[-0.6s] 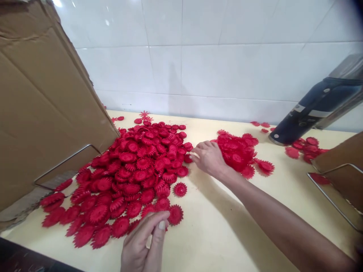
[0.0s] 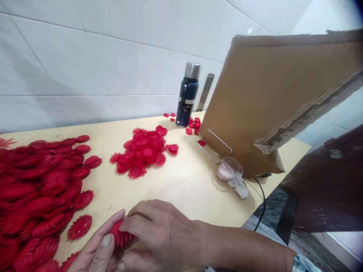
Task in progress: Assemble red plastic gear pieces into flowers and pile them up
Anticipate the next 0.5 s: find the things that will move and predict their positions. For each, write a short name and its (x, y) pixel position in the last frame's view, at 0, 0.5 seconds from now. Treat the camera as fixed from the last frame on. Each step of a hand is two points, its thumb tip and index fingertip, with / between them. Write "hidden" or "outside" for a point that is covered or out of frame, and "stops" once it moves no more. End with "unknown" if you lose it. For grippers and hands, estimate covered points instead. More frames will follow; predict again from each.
stack of red gear pieces: (121, 233) (202, 199)
right hand: (113, 265)/(123, 240) (199, 214)/(194, 210)

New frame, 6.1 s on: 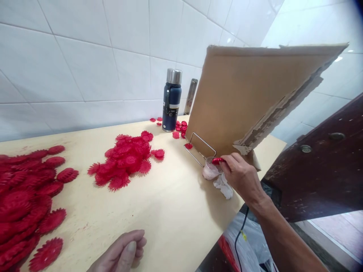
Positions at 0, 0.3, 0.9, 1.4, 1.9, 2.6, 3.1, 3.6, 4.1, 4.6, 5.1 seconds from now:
stack of red gear pieces: (218, 161) (200, 164) outside hidden hidden hidden hidden hidden hidden hidden hidden
right hand: (219, 161)/(218, 163) (204, 163)/(201, 165) (108, 214)/(114, 212) (57, 188)/(59, 182) (62, 227)/(64, 203) (68, 193)/(80, 174) (53, 242)/(72, 197) (97, 175)/(94, 172) (27, 186)/(38, 175) (8, 222)/(34, 185) (34, 198)/(60, 170)

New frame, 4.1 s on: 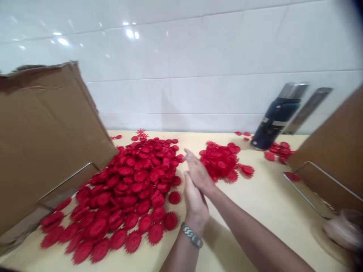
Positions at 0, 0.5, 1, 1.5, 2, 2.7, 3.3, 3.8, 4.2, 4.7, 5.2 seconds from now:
stack of red gear pieces: hidden hidden hidden hidden hidden (168, 188) (169, 202) (178, 202) (187, 201) (198, 201) (199, 199)
small clump of red gear pieces: (246, 171) (246, 171) (246, 171) (246, 171) (246, 171) (246, 171) (246, 171) (246, 171) (243, 163) stops
left hand: (186, 169)/(198, 162) (177, 168)/(190, 157) (175, 167)/(193, 156) (185, 168)/(202, 159) (193, 168)/(203, 161) (166, 185)/(161, 170) (165, 194)/(164, 184) unknown
right hand: (189, 153)/(183, 149) (189, 166)/(187, 153) (194, 160)/(193, 150) (199, 162)/(198, 154) (197, 162)/(194, 155) (180, 158)/(180, 147) (203, 161)/(203, 149) (192, 154)/(192, 151) (240, 169)/(240, 174) (196, 206)/(200, 202) (200, 197)/(197, 201)

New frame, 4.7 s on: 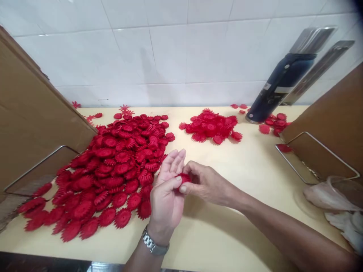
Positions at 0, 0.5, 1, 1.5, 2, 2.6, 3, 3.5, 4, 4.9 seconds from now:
stack of red gear pieces: (185, 180) (187, 176) (187, 174) (185, 175) (189, 173) (183, 170) (184, 169) (183, 172) stops
thin red gear piece: hidden hidden hidden hidden hidden hidden hidden (192, 161) (209, 149) (209, 149)
left hand: (182, 176)/(177, 151) (185, 167)/(192, 159) (187, 173)/(186, 159) (187, 173)/(185, 163) (191, 172)/(190, 163) (185, 169)/(183, 161) (187, 171)/(185, 161) (182, 170)/(180, 162) (185, 169)/(184, 160) (188, 173)/(186, 159)
right hand: (183, 185)/(187, 181) (188, 175)/(186, 178) (191, 170)/(193, 174) (218, 145)/(217, 148) (191, 169)/(193, 170) (187, 169)/(192, 169) (190, 170)/(190, 175) (197, 161)/(198, 165) (187, 171)/(192, 173) (189, 171)/(191, 172)

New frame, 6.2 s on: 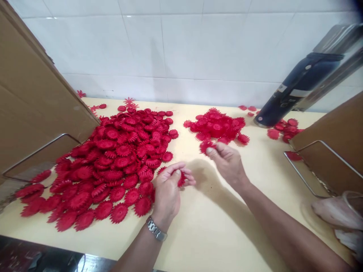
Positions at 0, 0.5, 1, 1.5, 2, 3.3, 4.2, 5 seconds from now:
stack of red gear pieces: (178, 178) (182, 173) (187, 180) (195, 178) (187, 177) (186, 185) stops
thin red gear piece: (206, 147) (215, 150) (215, 150) hidden hidden hidden hidden hidden
left hand: (185, 169)/(184, 165) (184, 168)/(181, 170) (182, 168)/(181, 185) (200, 179)/(197, 181) (192, 175)/(188, 181) (187, 168)/(183, 185) (186, 171)/(183, 186) (188, 170)/(184, 183)
right hand: (207, 149)/(206, 158) (197, 171)/(189, 158) (185, 182)/(189, 174) (204, 155)/(208, 167) (197, 163)/(194, 161) (189, 177)/(191, 176) (191, 173)/(193, 171) (196, 164)/(195, 163)

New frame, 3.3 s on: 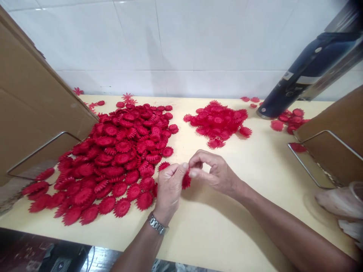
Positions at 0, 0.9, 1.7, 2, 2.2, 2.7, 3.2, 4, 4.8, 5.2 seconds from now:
stack of red gear pieces: (186, 179) (187, 178) (186, 178) (185, 181) (187, 169) (188, 169) (188, 177) (186, 178) (187, 171) (190, 177)
thin red gear piece: hidden hidden hidden hidden hidden (219, 140) (221, 148) (221, 148) hidden hidden
thin red gear piece: hidden hidden hidden hidden hidden hidden hidden hidden (209, 148) (193, 162)
left hand: (187, 163)/(183, 180) (186, 166)/(183, 180) (188, 164)/(184, 177) (184, 163)/(184, 178) (192, 168)/(192, 171) (187, 167)/(187, 171) (187, 165)/(185, 181) (188, 166)/(185, 179) (183, 162)/(184, 173) (190, 167)/(189, 173)
right hand: (189, 171)/(191, 171) (190, 168)/(193, 165) (196, 159)/(195, 157) (186, 177)/(189, 176) (194, 165)/(193, 169) (223, 139)/(219, 139) (185, 178)/(190, 175) (190, 171)/(192, 167) (211, 144)/(212, 153) (197, 155)/(199, 170)

